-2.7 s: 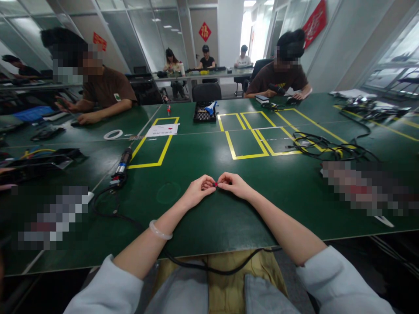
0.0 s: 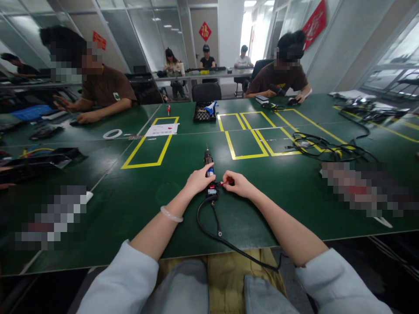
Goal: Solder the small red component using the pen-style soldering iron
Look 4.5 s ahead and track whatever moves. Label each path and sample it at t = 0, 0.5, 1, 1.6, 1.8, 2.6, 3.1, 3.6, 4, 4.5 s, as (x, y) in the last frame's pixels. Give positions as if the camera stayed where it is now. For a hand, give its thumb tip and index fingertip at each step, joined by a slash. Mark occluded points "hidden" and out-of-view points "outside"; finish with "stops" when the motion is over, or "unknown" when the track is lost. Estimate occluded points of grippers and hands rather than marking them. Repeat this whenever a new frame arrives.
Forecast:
black and blue corded pen-style tool: (209, 174) (208, 173) (208, 173) (210, 172) (209, 171) (133, 164) (120, 165) (116, 166) stops
small red component: (221, 183) (217, 187) (216, 186) hidden hidden hidden hidden hidden (209, 176) (209, 176)
left hand: (215, 176)/(213, 164) (212, 174)/(212, 164) (213, 174)/(213, 164) (222, 190)/(218, 183) (215, 191)/(214, 183) (140, 175)/(139, 169) (129, 175)/(119, 171) unknown
right hand: (225, 186)/(225, 184) (221, 191)/(221, 190) (221, 187)/(218, 187) (226, 183)/(221, 182) (225, 185)/(220, 184) (223, 183)/(219, 183) (218, 175)/(215, 176) (214, 171)/(212, 174) (209, 177)/(209, 175) (209, 178)/(210, 174)

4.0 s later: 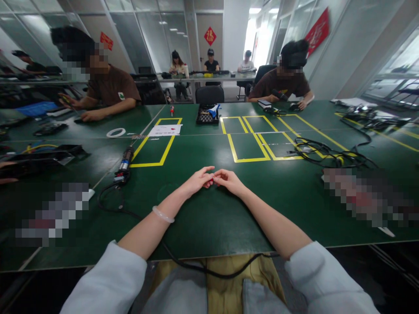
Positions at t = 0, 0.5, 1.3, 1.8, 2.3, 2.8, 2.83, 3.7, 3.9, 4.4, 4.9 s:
black and blue corded pen-style tool: (124, 165) (124, 165) (124, 165) (126, 164) (160, 166) (205, 170) (205, 170) (207, 171) (208, 171) (208, 170) (168, 165)
left hand: (215, 174)/(215, 168) (214, 179)/(213, 178) (209, 180)/(209, 171) (132, 162)/(125, 165) unknown
right hand: (214, 179)/(213, 177) (214, 180)/(214, 176) (214, 182)/(214, 179) (215, 182)/(215, 179) (214, 182)/(215, 179) (218, 184)/(216, 181) (218, 185)/(216, 181) (218, 176)/(215, 182) (221, 173)/(218, 179) (225, 170)/(220, 178) (226, 170)/(220, 181)

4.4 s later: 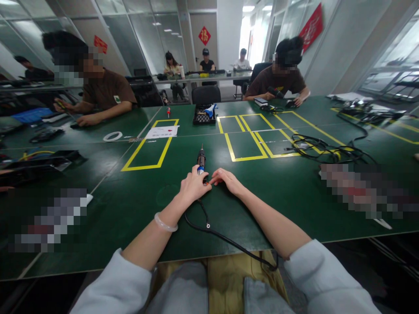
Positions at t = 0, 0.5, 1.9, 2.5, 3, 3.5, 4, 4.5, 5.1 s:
black and blue corded pen-style tool: (200, 171) (161, 167) (115, 170) stops
left hand: (210, 185)/(209, 175) (168, 180)/(168, 171) (165, 168)/(164, 169) (210, 179)/(213, 173) (208, 181)/(207, 183) (209, 183)/(207, 181) (209, 186)/(207, 181) (209, 185)/(207, 181) (173, 166)/(173, 162)
right hand: (219, 170)/(214, 177) (219, 170)/(214, 181) (217, 172)/(213, 182) (208, 186)/(209, 184) (209, 185)/(209, 182) (210, 181)/(210, 182) (210, 186)/(210, 181) (210, 185)/(210, 181) (211, 182)/(211, 180)

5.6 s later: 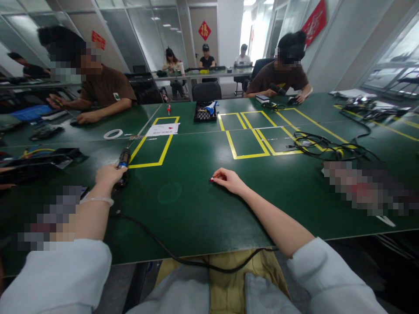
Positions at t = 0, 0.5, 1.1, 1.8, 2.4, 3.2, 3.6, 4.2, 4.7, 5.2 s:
black and blue corded pen-style tool: (122, 166) (176, 168) (203, 167) (205, 168) (200, 167) (132, 163) (129, 164) (125, 165) stops
left hand: (130, 170)/(119, 168) (182, 169)/(180, 161) (208, 169)/(209, 163) (216, 170)/(213, 166) (206, 183)/(206, 173) (138, 176)/(139, 166) (136, 175)/(131, 164) unknown
right hand: (214, 181)/(214, 178) (214, 179)/(213, 176) (215, 182)/(214, 179) (220, 172)/(217, 175) (223, 168)/(218, 174) (220, 169)/(216, 177) (221, 170)/(217, 178) (219, 172)/(216, 179) (214, 182)/(214, 179) (213, 180)/(214, 176)

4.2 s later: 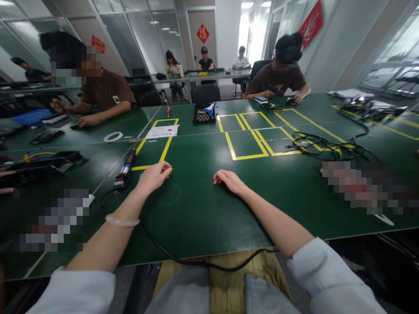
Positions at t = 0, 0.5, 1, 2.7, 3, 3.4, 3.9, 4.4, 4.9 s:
black and blue corded pen-style tool: (126, 168) (126, 168) (126, 168) (123, 166) (120, 170) (148, 170) (189, 171) (193, 172) (194, 171)
right hand: (216, 174)/(214, 181) (211, 184)/(211, 181) (211, 182)/(211, 178) (213, 182)/(213, 179) (209, 183)/(209, 180) (206, 184)/(206, 179) (210, 184)/(209, 183) (207, 185)/(206, 184) (211, 176)/(211, 179)

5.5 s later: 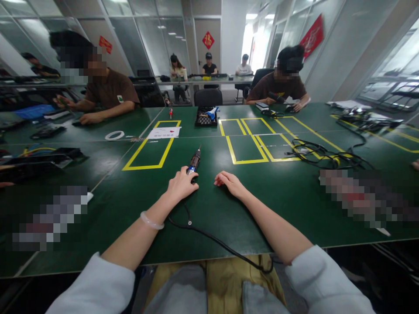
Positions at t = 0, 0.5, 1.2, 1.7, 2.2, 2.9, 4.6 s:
black and blue corded pen-style tool: (192, 169) (136, 165) (128, 167) (128, 167) (128, 167) (128, 167) hidden
left hand: (196, 185)/(197, 175) (140, 177)/(141, 168) (152, 168)/(148, 169) (217, 182)/(218, 173) (215, 184)/(213, 184) (214, 187)/(211, 183) unknown
right hand: (219, 175)/(216, 181) (217, 176)/(214, 183) (216, 177)/(214, 184) (216, 186)/(214, 184) stops

